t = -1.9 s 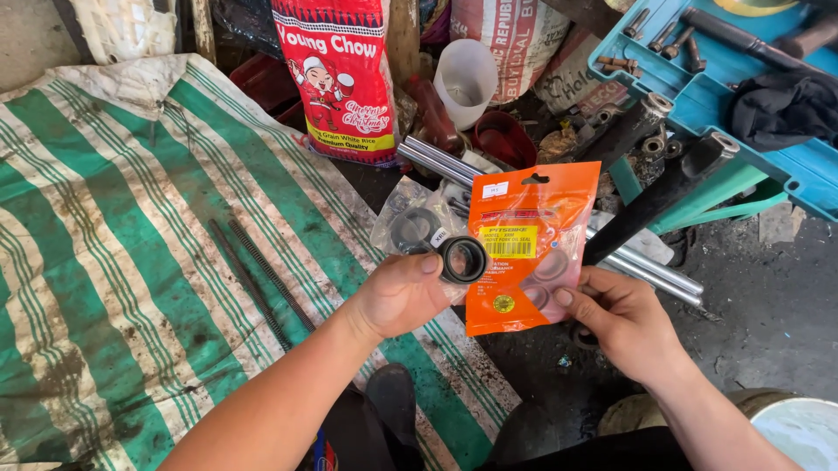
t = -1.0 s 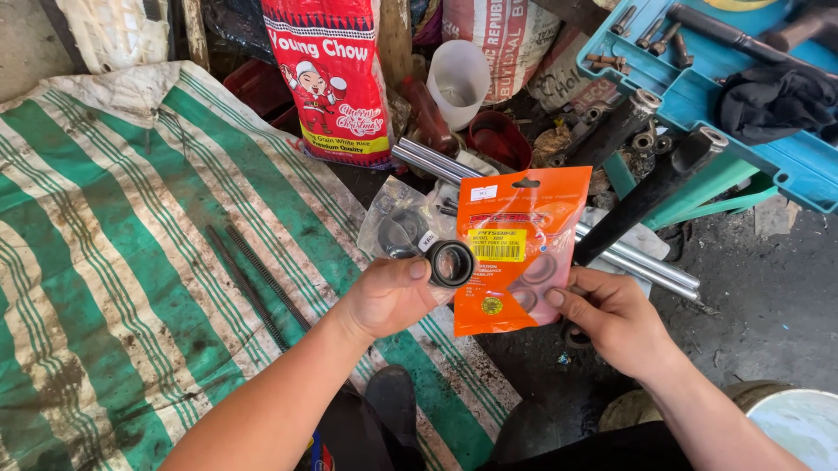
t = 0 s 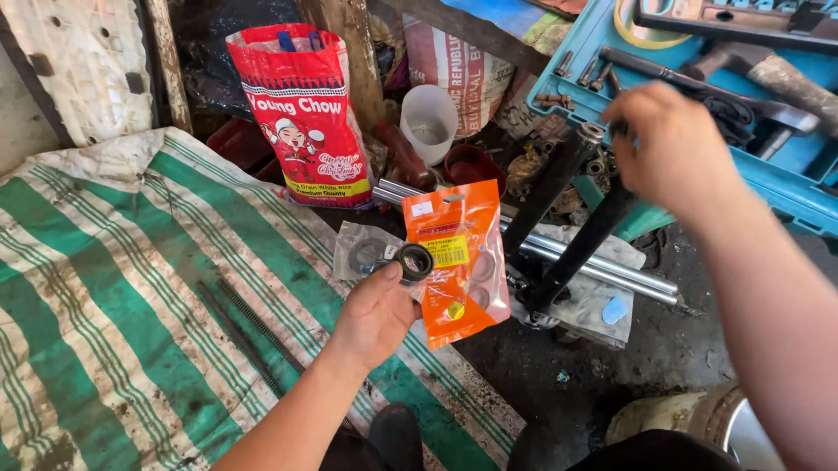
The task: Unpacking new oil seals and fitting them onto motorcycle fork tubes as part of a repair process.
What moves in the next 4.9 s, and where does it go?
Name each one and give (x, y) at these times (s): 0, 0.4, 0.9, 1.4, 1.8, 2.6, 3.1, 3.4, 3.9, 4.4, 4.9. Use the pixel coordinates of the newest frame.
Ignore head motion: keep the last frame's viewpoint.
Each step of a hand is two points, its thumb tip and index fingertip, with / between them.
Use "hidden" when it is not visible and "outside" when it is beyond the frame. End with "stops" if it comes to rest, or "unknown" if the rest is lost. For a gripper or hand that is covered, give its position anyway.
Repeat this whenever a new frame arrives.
orange oil seal packet: (457, 262) (461, 262) (474, 272) (505, 233) (528, 235) (516, 258) (503, 276) (508, 278) (496, 260) (500, 267) (503, 266)
clear plastic bag with seal: (368, 253) (361, 253) (371, 256) (364, 250) (394, 263) (390, 262) (422, 290) stops
black rubber oil seal: (414, 262) (404, 265) (416, 271) (412, 267) (443, 281) (441, 286) (463, 309) (468, 310) (465, 304) (469, 305) (475, 307)
black rubber seal ring: (621, 130) (629, 117) (642, 99) stops
left hand: (397, 268)/(434, 246) (385, 269)/(429, 250) (403, 272)/(435, 267) (402, 275)/(442, 253) (431, 299)/(458, 277) (429, 295)/(459, 276) (465, 328)/(466, 297) (467, 328)/(471, 298) (467, 323)/(463, 280) (469, 320)/(471, 282) (476, 326)/(474, 288)
right hand: (627, 134)/(605, 120) (638, 89)/(621, 77) (480, 329)/(474, 299) (497, 284)/(494, 264) (537, 267)/(534, 270) (544, 264)/(527, 281) (502, 297)/(488, 285) (493, 303)/(488, 268) (477, 307)/(478, 282) (469, 316)/(472, 286) (481, 327)/(481, 293)

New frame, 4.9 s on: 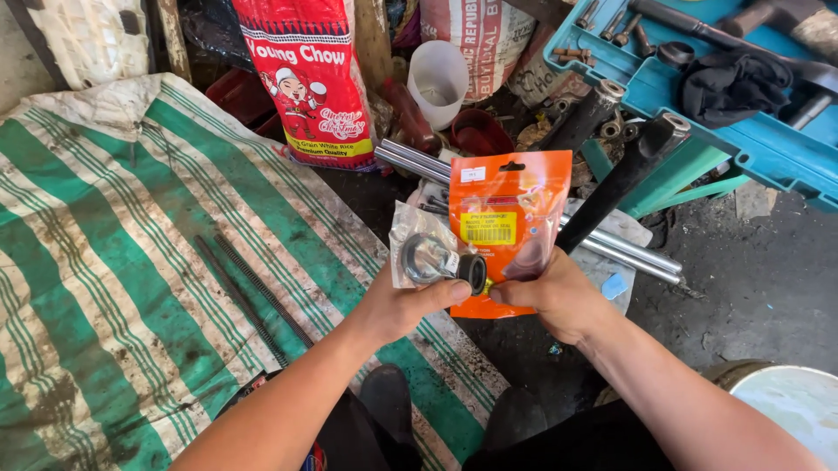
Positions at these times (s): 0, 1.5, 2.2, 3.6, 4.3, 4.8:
orange oil seal packet: (505, 233) (494, 241) (501, 242) (496, 214) (481, 205) (499, 198)
clear plastic bag with seal: (423, 250) (389, 228) (403, 235) (394, 242) (364, 243) (376, 246)
black rubber oil seal: (473, 273) (439, 254) (453, 260) (449, 246) (426, 247) (437, 261)
left hand: (473, 293)/(473, 255) (423, 274)/(422, 277) (447, 270)/(447, 276) (452, 261)/(455, 233) (428, 274)/(437, 250) (431, 271)/(439, 242)
right hand: (478, 296)/(481, 262) (545, 257)/(500, 240) (498, 274)/(486, 236) (460, 280)/(468, 248) (508, 284)/(489, 267) (507, 272)/(496, 261)

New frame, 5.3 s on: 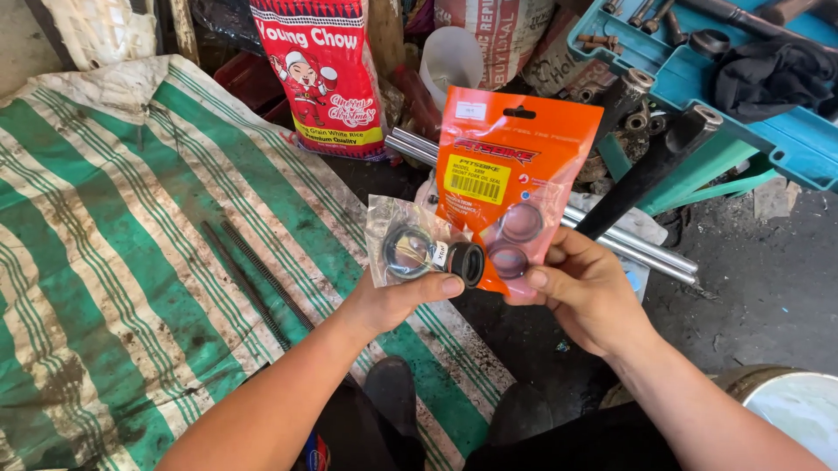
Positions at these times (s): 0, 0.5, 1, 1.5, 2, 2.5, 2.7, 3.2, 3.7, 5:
orange oil seal packet: (509, 192) (521, 192) (536, 204) (517, 197) (509, 196) (498, 199) (489, 203) (493, 211) (501, 213) (547, 249)
clear plastic bag with seal: (410, 245) (414, 248) (438, 258) (431, 270) (424, 299) (459, 331) (443, 324) (415, 303) (413, 288) (456, 374)
black rubber oil seal: (466, 264) (470, 269) (535, 278) (545, 268) (545, 282) (530, 285) (519, 287) (511, 298) (513, 294) (532, 324)
left hand: (462, 283)/(470, 251) (462, 286)/(468, 243) (482, 293)/(482, 282) (473, 301)/(476, 300) (481, 337)/(479, 334) (509, 317)/(455, 301) (514, 304)/(464, 273) (498, 311)/(441, 281) (492, 301)/(442, 278) (515, 343)/(435, 323)
right hand: (527, 268)/(523, 248) (587, 258)/(600, 246) (534, 303)/(547, 257) (535, 296)/(559, 248) (532, 307)/(565, 256) (519, 301)/(552, 263) (515, 305)/(542, 274) (525, 323)/(518, 294) (525, 316)/(515, 288) (545, 337)/(527, 296)

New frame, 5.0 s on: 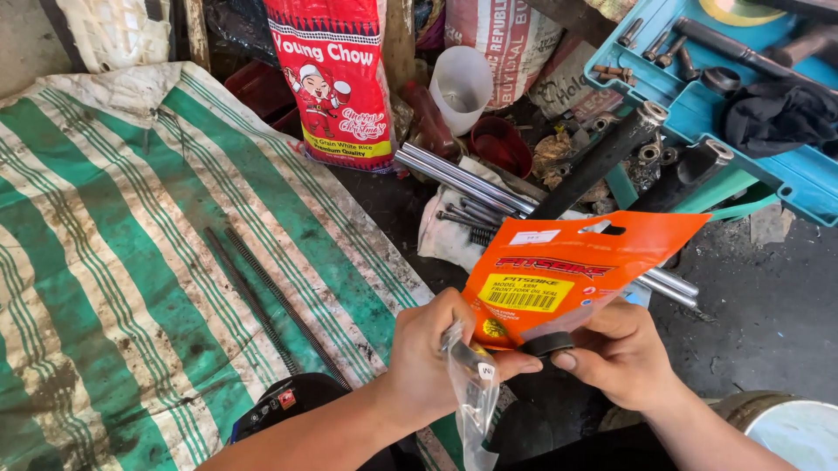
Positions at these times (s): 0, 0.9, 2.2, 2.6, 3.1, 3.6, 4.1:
orange oil seal packet: (563, 272) (516, 251) (495, 266) (498, 278) (536, 259) (555, 282) (513, 234)
clear plastic bag with seal: (473, 392) (436, 284) (436, 267) (435, 262) (437, 349) (462, 386) (449, 318)
black rubber oil seal: (546, 344) (522, 307) (515, 299) (509, 294) (532, 334) (544, 344) (524, 300)
left hand: (531, 363)/(453, 341) (511, 302)/(517, 269) (510, 291)/(492, 266) (502, 286)/(486, 283) (513, 341)/(449, 306) (516, 359)/(454, 331) (510, 314)/(450, 297)
right hand: (559, 357)/(541, 316) (542, 321)/(519, 300) (536, 304)/(518, 305) (529, 294)/(509, 303) (550, 350)/(537, 334) (557, 352)/(538, 310) (517, 301)/(513, 294)

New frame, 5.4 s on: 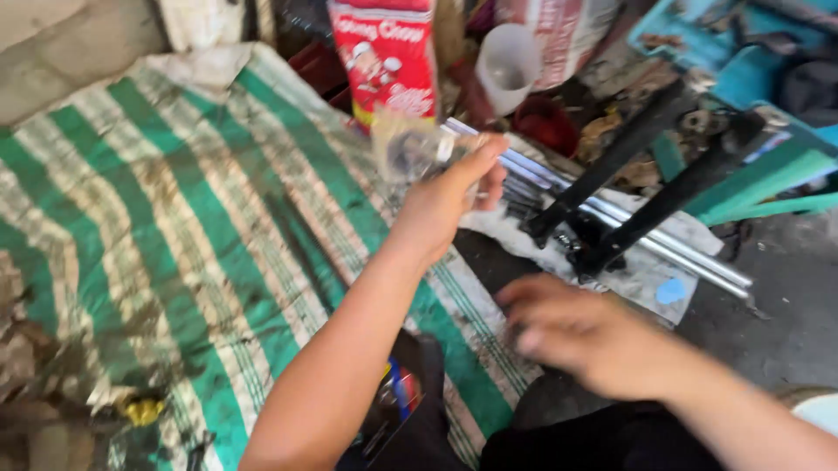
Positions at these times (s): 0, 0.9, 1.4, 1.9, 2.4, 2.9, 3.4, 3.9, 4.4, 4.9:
clear plastic bag with seal: (411, 148) (480, 148) outside outside outside outside stops
black rubber oil seal: (519, 335) (694, 210) (683, 209) (643, 221) (611, 239) (657, 246) (747, 237) outside (788, 203) (625, 225)
black genuine parts packet: hidden (658, 145) outside outside outside stops
black outer fork tube: (673, 194) (673, 194) (673, 194) (673, 194) (673, 194) (673, 194) (673, 194) (664, 208) (547, 214) (517, 218)
left hand: (489, 151)/(504, 146) (539, 176)/(536, 150) outside outside outside (612, 140)/(631, 127) (619, 266)/(602, 251) (602, 237)/(618, 260) (523, 231)/(549, 193) (494, 230)/(521, 199)
right hand: (522, 341)/(507, 342) (704, 204)/(680, 194) (684, 204)/(667, 196) (647, 219)/(631, 214) (606, 243)/(602, 243) (661, 247)/(650, 235) (756, 229)/(740, 219) outside (799, 225)/(802, 180) (617, 261)/(636, 246)

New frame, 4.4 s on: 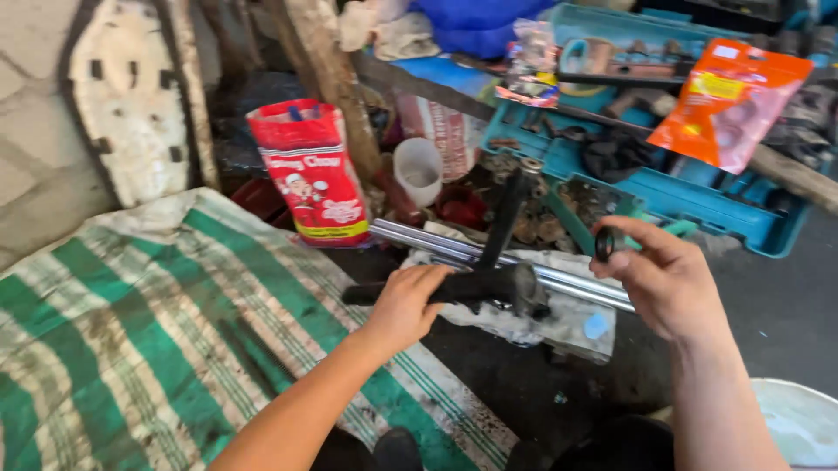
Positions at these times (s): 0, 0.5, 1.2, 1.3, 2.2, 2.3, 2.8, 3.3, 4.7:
black rubber oil seal: (605, 243) (474, 288) (461, 309) (460, 310) (455, 321) (448, 318) (457, 329) (455, 326) (466, 335)
black outer fork tube: (452, 288) (425, 297) (432, 303) (431, 303) (435, 309) (432, 307) (436, 316) stops
left hand: (440, 306)/(450, 270) (415, 311)/(427, 280) (415, 315)/(434, 285) (414, 315)/(434, 285) (417, 318)/(441, 293) (417, 320)/(440, 293) (419, 322)/(444, 299) stops
right hand: (615, 258)/(608, 225) (475, 316)/(486, 302) (463, 334)/(463, 315) (460, 334)/(462, 317) (462, 335)/(449, 334) (465, 333)/(447, 331) (481, 337)/(454, 331) (479, 338)/(452, 335) (472, 332)/(465, 324)

